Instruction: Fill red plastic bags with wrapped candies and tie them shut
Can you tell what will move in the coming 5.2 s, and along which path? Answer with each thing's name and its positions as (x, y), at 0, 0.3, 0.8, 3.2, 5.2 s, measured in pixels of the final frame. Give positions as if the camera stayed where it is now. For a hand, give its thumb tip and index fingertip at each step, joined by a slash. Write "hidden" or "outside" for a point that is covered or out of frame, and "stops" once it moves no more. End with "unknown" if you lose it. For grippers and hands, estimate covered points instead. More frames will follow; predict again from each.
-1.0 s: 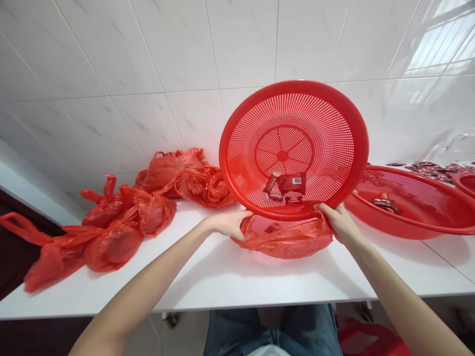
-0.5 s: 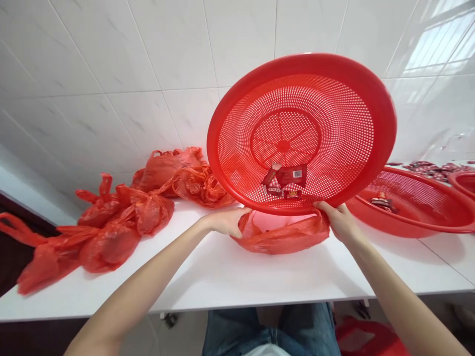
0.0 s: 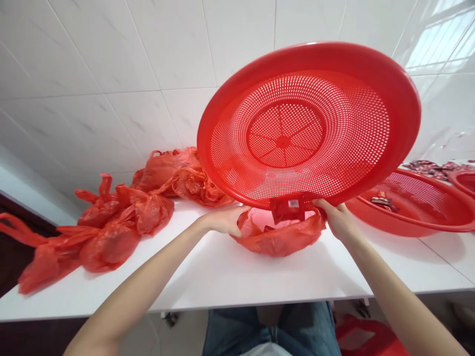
red plastic colander basket: (303, 129) (308, 127) (285, 155) outside (412, 200)
red plastic colander basket: (412, 204) (412, 204) (412, 204) hidden (307, 187)
left hand: (239, 236)/(263, 212) (239, 236)/(263, 210) (240, 217)/(247, 211) unknown
right hand: (312, 199)/(316, 200) (313, 199)/(316, 200) (309, 201)/(310, 200) outside (282, 278)/(274, 283)

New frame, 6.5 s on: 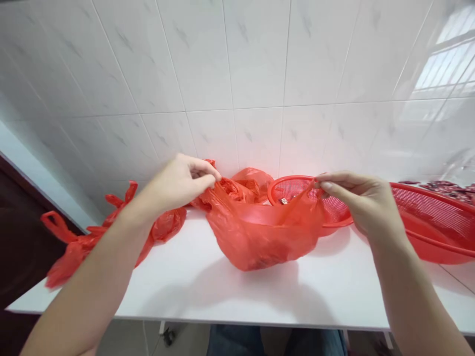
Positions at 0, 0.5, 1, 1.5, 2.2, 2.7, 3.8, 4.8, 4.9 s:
red plastic bag: (263, 235) (264, 239) (261, 244) (260, 239) (255, 234) (265, 237) (267, 239) (253, 230) (254, 226)
left hand: (210, 180)/(219, 184) (265, 196)/(265, 190) (282, 192)/(278, 198) (226, 219)/(216, 232) (230, 184)/(224, 193) (270, 187)/(264, 194) (274, 209)/(274, 209) (237, 215)/(233, 215) (235, 206)/(232, 203)
right hand: (319, 184)/(318, 178) (277, 187)/(273, 178) (274, 211)/(272, 194) (298, 200)/(287, 206) (291, 196)/(281, 201) (268, 196)/(267, 201) (278, 207)/(281, 200) (295, 202)/(296, 203) (293, 199)/(296, 200)

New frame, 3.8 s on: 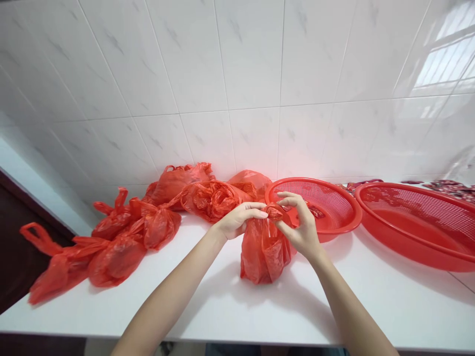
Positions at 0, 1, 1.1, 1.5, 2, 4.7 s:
red plastic bag: (264, 249) (250, 238) (250, 234) (249, 244) (258, 256) hidden
left hand: (271, 218)/(271, 217) (233, 222)/(230, 222) (231, 213)/(228, 210) (272, 219)/(276, 204) (262, 202)/(264, 197) unknown
right hand: (275, 215)/(278, 208) (294, 210)/(295, 210) (292, 206)/(295, 207) (273, 217)/(274, 217) (251, 234)/(252, 239) (301, 268)/(295, 269)

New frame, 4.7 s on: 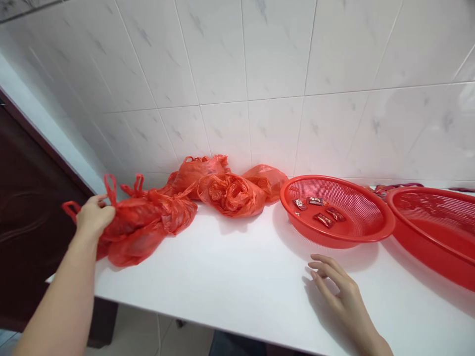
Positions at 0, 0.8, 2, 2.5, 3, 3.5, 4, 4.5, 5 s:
red plastic bag: hidden hidden (237, 194) (261, 187) (304, 205) (302, 241) (300, 288) (287, 259) (285, 267)
bundle of red plastic bags: (232, 195) (236, 195) (227, 206) (228, 205) (233, 203) (238, 201) (232, 195) stops
right hand: (315, 271)/(308, 271) (306, 271)/(298, 271) (235, 213)/(252, 189) (271, 188)/(266, 188) (325, 190)/(311, 197) unknown

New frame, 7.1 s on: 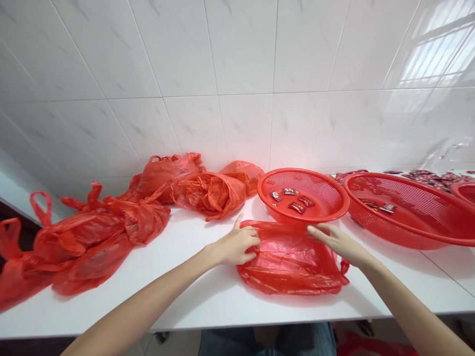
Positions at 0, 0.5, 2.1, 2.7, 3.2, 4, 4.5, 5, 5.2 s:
red plastic colander basket: (410, 209) (410, 209) (410, 209) (410, 209) (401, 206) (313, 198) (315, 203) stops
red plastic colander basket: (303, 196) (301, 191) (292, 165) (433, 151) outside (433, 214) (412, 224) stops
red plastic bag: (289, 259) (286, 258) hidden (281, 252) (281, 252) (281, 252) (278, 253) (263, 243) (243, 237)
left hand: (253, 255)/(255, 257) (241, 243)/(251, 239) unknown
right hand: (306, 226)/(300, 233) (310, 219)/(312, 220) (315, 215)/(317, 215) (465, 233)/(457, 223) outside (404, 228)/(401, 227) (331, 245)/(336, 226) (313, 213)/(306, 206) (318, 181)/(316, 173)

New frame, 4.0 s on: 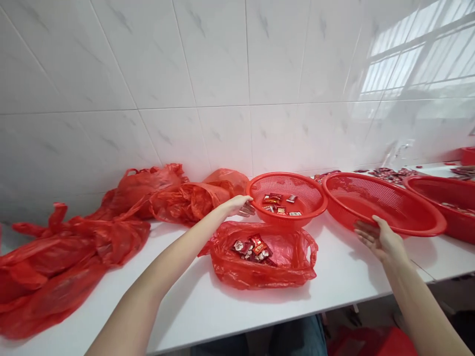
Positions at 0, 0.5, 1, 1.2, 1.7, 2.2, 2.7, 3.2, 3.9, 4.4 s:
red plastic colander basket: (380, 205) (358, 214) stops
red plastic bag: (261, 256) (258, 254) (237, 245) (206, 238) hidden hidden (195, 252) (216, 252) (212, 268) (214, 262)
left hand: (258, 199)/(254, 206) (233, 229)/(234, 216) (191, 213)/(182, 223) (168, 172)/(163, 182) (171, 141)/(160, 160) (238, 161)/(224, 164) (227, 157)/(217, 163) (207, 168)/(209, 169) (256, 197)/(253, 203) (241, 205)/(238, 194)
right hand: (369, 219)/(365, 219) (308, 242)/(314, 224) (289, 214)/(284, 208) (288, 185)/(288, 177) (253, 152)/(259, 147) (210, 146)/(217, 137) (242, 190)/(236, 195) (241, 188)/(243, 199) (219, 220)/(229, 227) (220, 209)/(230, 220)

